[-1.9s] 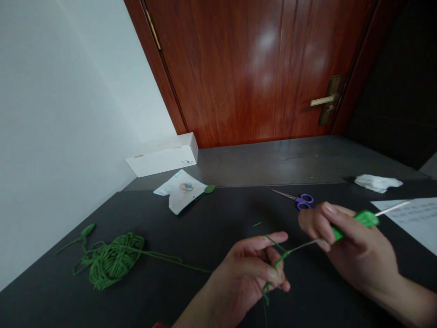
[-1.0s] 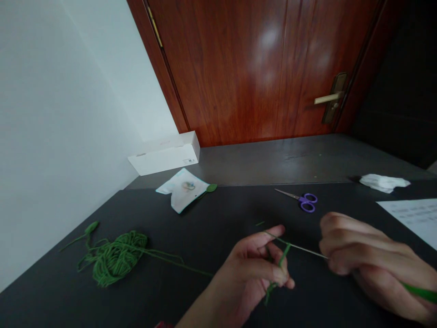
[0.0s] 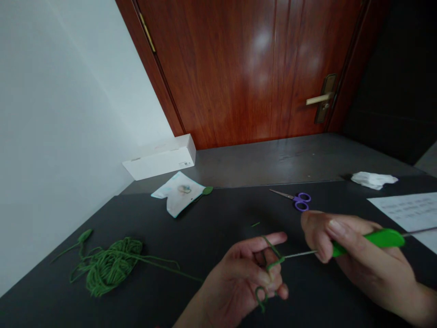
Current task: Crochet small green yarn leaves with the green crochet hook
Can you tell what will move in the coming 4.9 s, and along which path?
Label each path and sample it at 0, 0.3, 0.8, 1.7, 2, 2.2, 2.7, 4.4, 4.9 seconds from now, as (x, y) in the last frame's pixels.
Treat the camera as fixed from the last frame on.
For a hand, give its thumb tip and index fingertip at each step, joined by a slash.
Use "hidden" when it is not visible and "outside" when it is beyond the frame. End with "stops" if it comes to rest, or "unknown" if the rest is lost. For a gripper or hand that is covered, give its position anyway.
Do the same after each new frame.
green-handled crochet hook: (369, 242) (331, 220) (307, 233) (306, 234) (305, 235) (303, 236) (307, 244) (244, 198) (256, 206)
green yarn crochet piece: (268, 274) (266, 272) (271, 248) (258, 246) (259, 246) (263, 246) (266, 251) (210, 228) (219, 230)
left hand: (274, 289)/(288, 237) (274, 284)/(286, 236) (287, 273)/(287, 254) (263, 239)/(269, 220) (265, 243)/(268, 233) (269, 245)/(239, 205) (273, 254)/(238, 202) (212, 212)/(205, 194) (220, 217)/(212, 194)
right hand: (328, 222)/(328, 264) (306, 203)/(316, 237) (292, 213)/(288, 236) (290, 213)/(286, 234) (289, 214)/(286, 234) (287, 215)/(283, 238) (284, 227)/(279, 246) outside (284, 284)/(279, 287)

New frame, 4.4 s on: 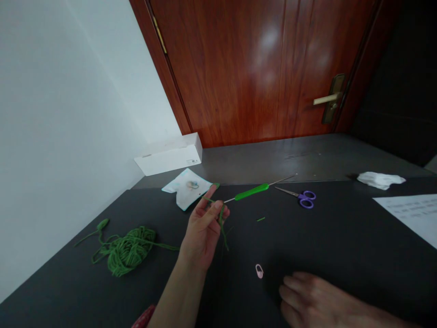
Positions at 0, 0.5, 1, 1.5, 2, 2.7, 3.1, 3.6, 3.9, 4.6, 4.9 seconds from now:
green-handled crochet hook: (252, 191) (264, 198) (295, 230) (305, 238) (302, 238) (296, 234) (317, 254) (315, 254) (313, 252) (310, 250) (305, 248)
green yarn crochet piece: (221, 217) (229, 219) (245, 233) (251, 237) (250, 236) (246, 234) (262, 245) (269, 248) stops
thin green wire: hidden (283, 277) (283, 277) (289, 272) (295, 267) (335, 262) (323, 232) (309, 199) (300, 210) (296, 230) (289, 229)
left hand: (223, 203)/(216, 187) (231, 207)/(222, 187) (251, 220)/(239, 192) (254, 223)/(243, 193) (252, 223)/(242, 194) (249, 219)/(240, 194) (265, 232)/(252, 201) (271, 233)/(251, 200) (272, 234)/(249, 201) stops
right hand: (291, 310)/(277, 313) (288, 271)/(283, 274) (293, 267)/(284, 265) (285, 272)/(280, 264) (298, 255)/(293, 257) (301, 245)/(302, 246) (295, 221)/(283, 218) (315, 204)/(310, 202) (314, 219)/(305, 218) (310, 236)/(292, 235) (308, 240)/(284, 233)

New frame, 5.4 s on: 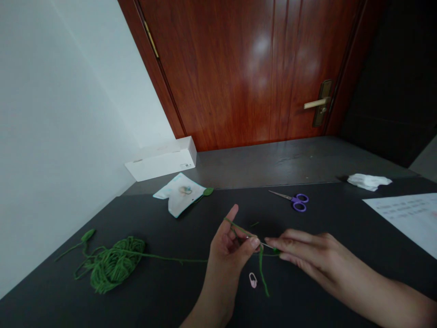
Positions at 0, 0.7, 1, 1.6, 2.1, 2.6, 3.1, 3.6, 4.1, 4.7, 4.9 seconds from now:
green-handled crochet hook: (279, 250) (302, 262) (292, 246) (281, 236) (280, 236) stops
green yarn crochet piece: (261, 251) (264, 252) (262, 250) (251, 243) stops
thin green wire: (277, 255) (283, 244) (285, 244) (292, 240) (292, 239) (291, 239) (291, 239) (289, 239) stops
left hand: (259, 236)/(236, 207) (262, 242)/(260, 236) (256, 237)/(254, 234) (245, 230)/(242, 228) stops
right hand: (286, 256)/(262, 246) (287, 250)/(268, 246) (297, 244)/(286, 249) (309, 249)/(295, 248) (306, 248)/(293, 246) (306, 248)/(294, 247) (307, 249)/(294, 248) (304, 249)/(293, 247) (309, 252)/(290, 244) (307, 245)/(290, 241) (307, 245)/(288, 241)

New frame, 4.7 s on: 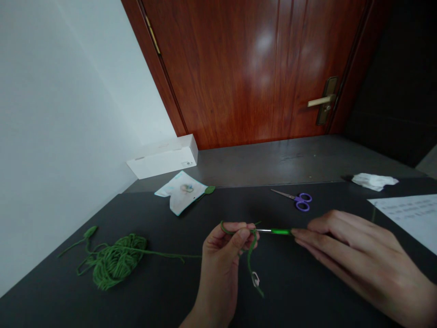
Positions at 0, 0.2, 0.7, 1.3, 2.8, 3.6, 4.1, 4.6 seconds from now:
green-handled crochet hook: (284, 231) (284, 232) (285, 232) (291, 230) (294, 256) (291, 261) (294, 266) (285, 258)
green yarn crochet piece: (253, 241) (255, 241) (256, 241) (262, 243) (274, 249) (265, 248) (274, 255) (272, 260)
thin green wire: (294, 236) (293, 236) (291, 236) (287, 240) (278, 243) hidden hidden hidden
left hand: (250, 229)/(245, 228) (249, 230)/(246, 229) (250, 230)/(247, 228) (256, 234)/(251, 231) (262, 235)/(256, 237) (268, 237)/(248, 216) (284, 261)/(261, 220) (274, 248)/(261, 220)
right hand: (314, 245)/(295, 241) (314, 245)/(294, 241) (311, 248)/(293, 243) (306, 251)/(291, 245) (281, 242)/(287, 252) (277, 245)/(281, 257) (277, 248)/(283, 263) (276, 249)/(280, 261)

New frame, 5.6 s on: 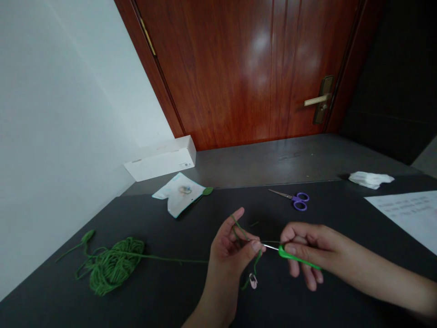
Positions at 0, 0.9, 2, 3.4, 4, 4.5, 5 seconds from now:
green-handled crochet hook: (299, 258) (296, 270) (280, 232) (312, 267) (327, 264) (335, 273) (335, 298)
green yarn crochet piece: (259, 255) (266, 261) (237, 238) (284, 272) (274, 267) (269, 261) (271, 261)
thin green wire: (276, 242) (272, 253) (262, 233) (264, 265) (268, 256) (265, 252) (262, 253)
left hand: (263, 242)/(245, 212) (271, 248)/(252, 215) (235, 226)/(222, 202) (288, 274)/(247, 213) (266, 243)/(252, 217) (264, 245)/(245, 215) (268, 250)/(250, 218)
right hand: (278, 247)/(284, 256) (276, 250)/(279, 266) (366, 227)/(357, 224) (292, 272)/(285, 266) (298, 261)/(296, 260) (299, 266)/(294, 266) (300, 284)/(291, 271)

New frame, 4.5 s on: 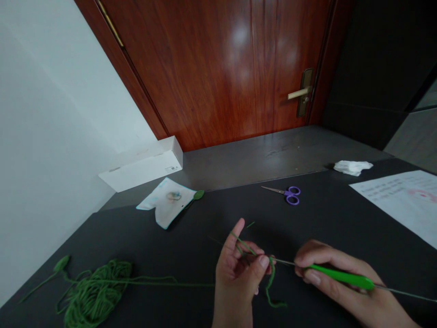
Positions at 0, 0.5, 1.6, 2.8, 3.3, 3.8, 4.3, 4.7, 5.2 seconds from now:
green-handled crochet hook: (341, 277) (344, 304) (368, 291) (351, 290) (344, 278) (341, 275) (342, 282) (344, 278) (340, 279)
green yarn crochet piece: (272, 271) (274, 271) (280, 272) (283, 281) (284, 281) (286, 283) (289, 293) (290, 290) (288, 290)
thin green wire: (266, 261) (264, 262) (289, 272) (287, 277) (286, 278) hidden hidden hidden hidden
left hand: (265, 254)/(241, 221) (270, 259)/(247, 224) (231, 225)/(254, 225) (277, 276)/(257, 222) (285, 281)/(251, 222) (288, 284)/(253, 225) (290, 285)/(246, 220) (282, 275)/(248, 222) (284, 279)/(251, 224)
right hand: (304, 273)/(298, 274) (306, 291)/(296, 281) (311, 290)/(308, 294) (299, 292)/(293, 290) (299, 285)/(292, 289) (301, 281)/(290, 290) (295, 298)/(287, 289) (294, 293)/(291, 286) (289, 291)/(294, 287)

